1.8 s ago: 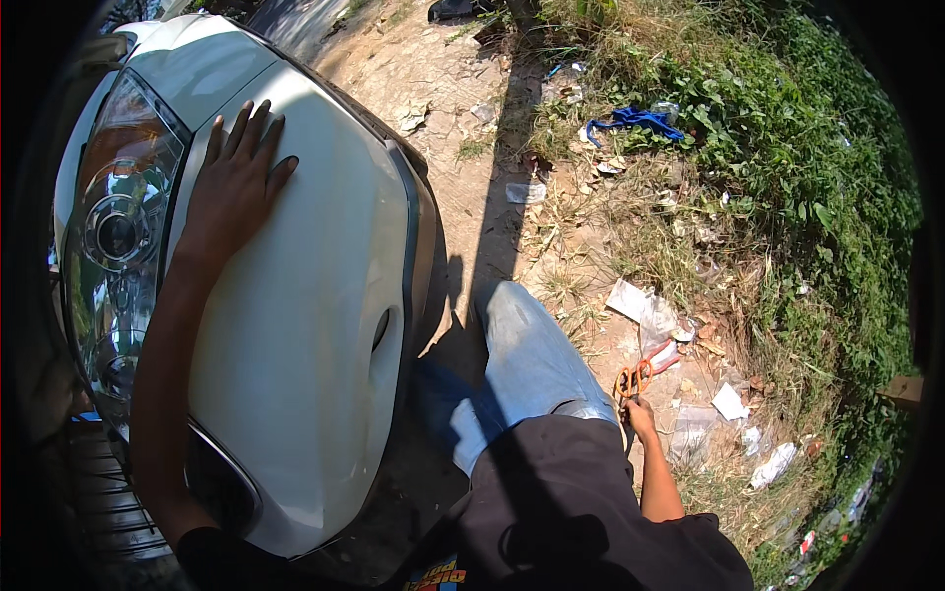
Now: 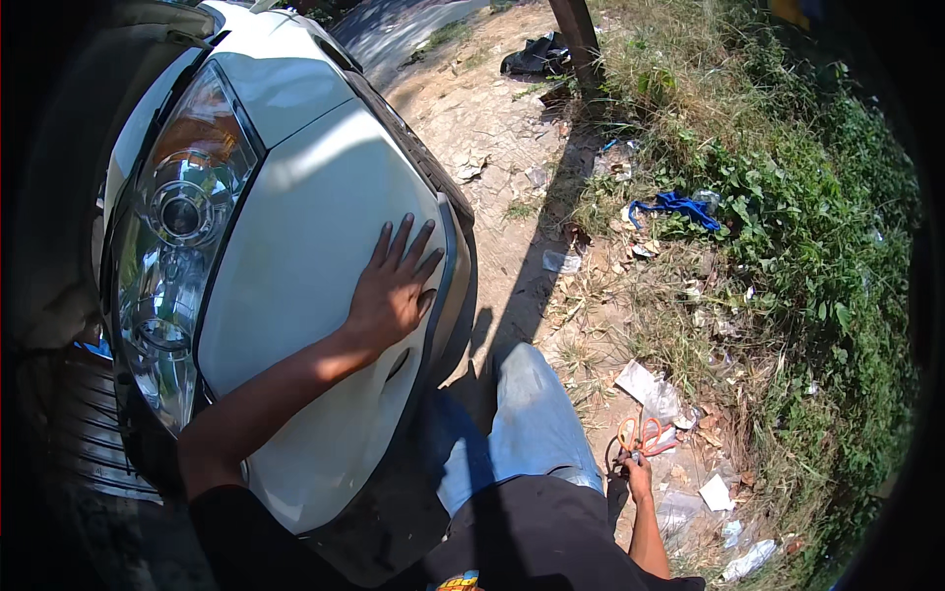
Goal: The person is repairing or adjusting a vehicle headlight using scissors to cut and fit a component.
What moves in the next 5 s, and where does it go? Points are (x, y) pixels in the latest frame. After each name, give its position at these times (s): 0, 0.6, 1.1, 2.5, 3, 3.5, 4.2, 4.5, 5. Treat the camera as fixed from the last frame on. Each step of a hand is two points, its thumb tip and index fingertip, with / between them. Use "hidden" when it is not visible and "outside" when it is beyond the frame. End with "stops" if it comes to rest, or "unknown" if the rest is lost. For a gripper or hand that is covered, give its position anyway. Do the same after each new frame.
orange-handled scissors: (633, 445) (651, 446) (645, 416) (623, 343) (602, 333) (572, 339) (578, 313) (596, 324) (581, 315)
left hand: (427, 306)/(431, 263) (405, 206)/(402, 169) (396, 464)/(397, 436) (414, 473)/(417, 459) (427, 515)/(437, 509) (311, 415)/(270, 368) (318, 403)/(263, 350) (351, 475)/(309, 437) (288, 530)/(272, 517)
right hand: (625, 462)/(622, 461) (641, 463)/(638, 462) (634, 437)/(631, 437) (610, 357)/(607, 375) (580, 347)/(572, 371) (548, 358)/(544, 381) (557, 334)/(555, 359) (568, 349)/(566, 373) (547, 345)/(542, 370)

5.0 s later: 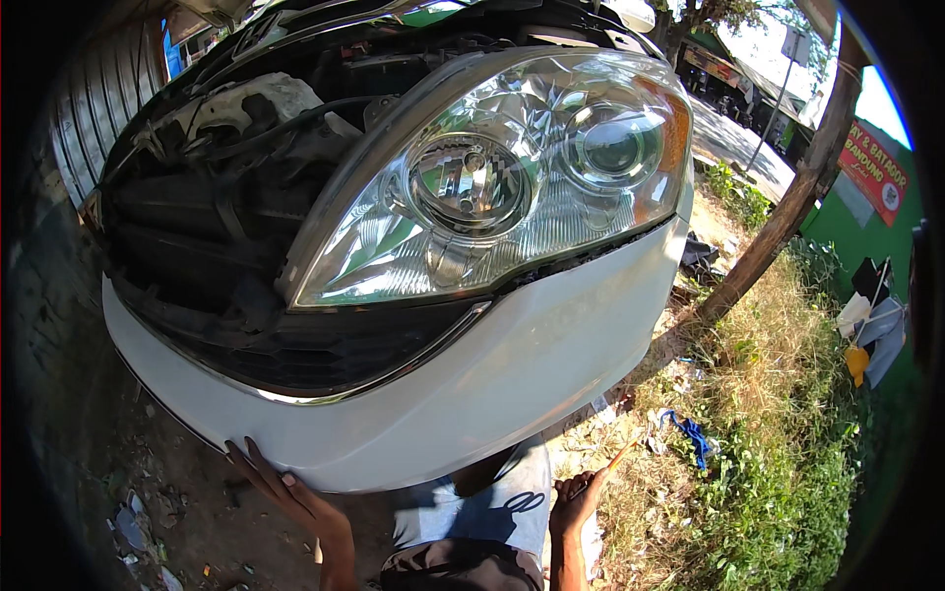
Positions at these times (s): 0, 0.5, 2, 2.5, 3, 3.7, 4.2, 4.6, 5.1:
orange-handled scissors: (614, 462) (581, 488) hidden hidden hidden (564, 516) stops
left hand: (283, 474)/(254, 434) (299, 477)/(293, 445) (370, 478)/(308, 468) (316, 483)/(292, 457) (321, 469)/(330, 450) (400, 425)/(412, 419) (391, 448)/(397, 446) (378, 465)/(379, 465) (369, 482)/(363, 477)
right hand: (609, 471)/(586, 483) (620, 462)/(607, 467) (644, 248)/(680, 170) (552, 214)/(535, 130) (598, 202)/(550, 128) (471, 237)/(494, 152) (434, 227)/(457, 148) (433, 249)/(463, 165) (421, 250)/(447, 160)

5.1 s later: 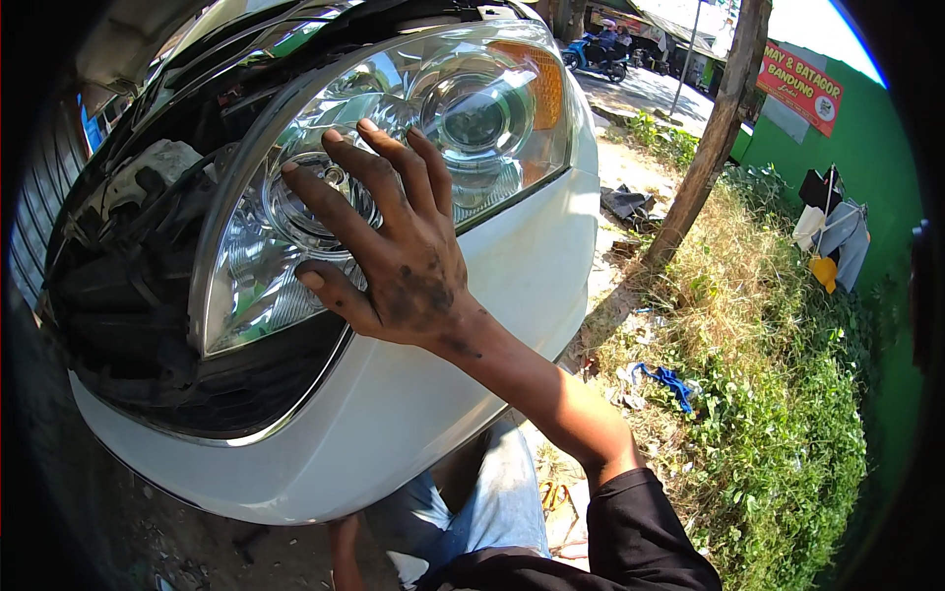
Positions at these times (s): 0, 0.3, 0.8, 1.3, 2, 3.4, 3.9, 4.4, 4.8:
left hand: (356, 506)/(350, 502) (294, 556)/(297, 499) (368, 330)/(277, 255) (370, 339)/(248, 236) (387, 347)/(265, 242) (428, 316)/(341, 195) (427, 321)/(350, 199) (179, 207)/(174, 171) (199, 205)/(196, 191)
right hand: (292, 274)/(294, 181) (286, 265)/(304, 156) (277, 254)/(306, 143) (662, 193)/(655, 187) (615, 145)/(623, 153) (629, 145)/(648, 85) (557, 225)/(599, 93) (449, 226)/(432, 114) (393, 256)/(353, 159)

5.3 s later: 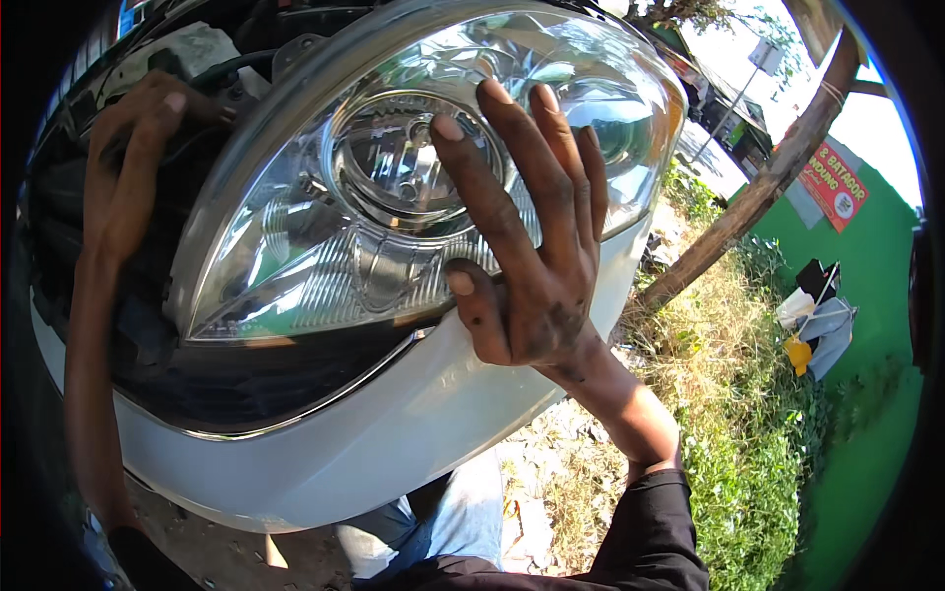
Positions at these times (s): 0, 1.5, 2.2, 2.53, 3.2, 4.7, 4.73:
left hand: (178, 102)/(199, 118) (245, 93)/(244, 97) (310, 73)/(292, 59) (339, 54)/(316, 39) (380, 41)/(349, 19) (130, 95)/(150, 89) (127, 96)/(148, 87)
right hand: (458, 266)/(452, 133) (498, 227)/(525, 102) (533, 216)/(531, 85) (522, 212)/(529, 78) (436, 187)/(469, 53) (438, 241)/(526, 100) (436, 239)/(532, 102)

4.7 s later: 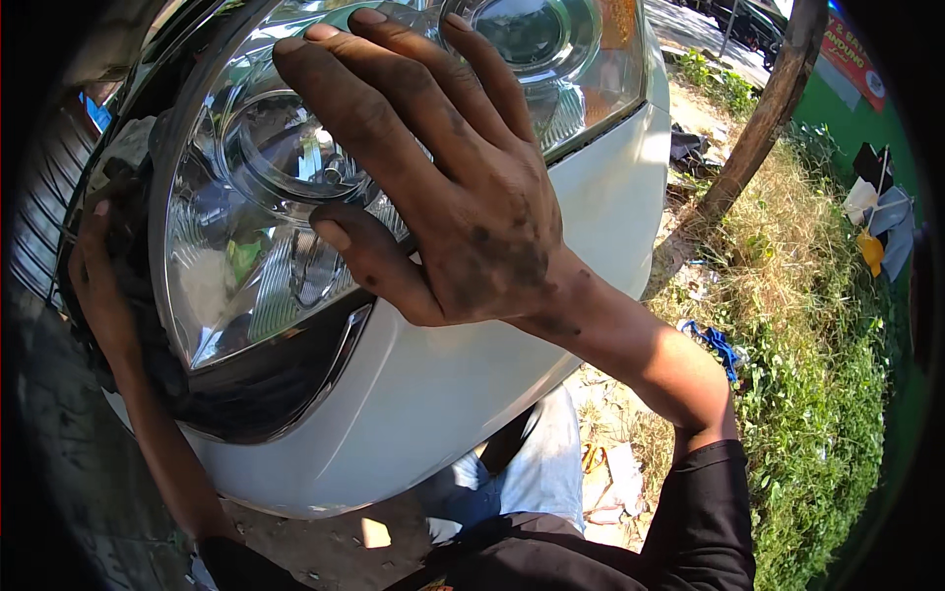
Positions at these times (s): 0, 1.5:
right hand: (316, 234)/(306, 64) (434, 240)/(473, 81)

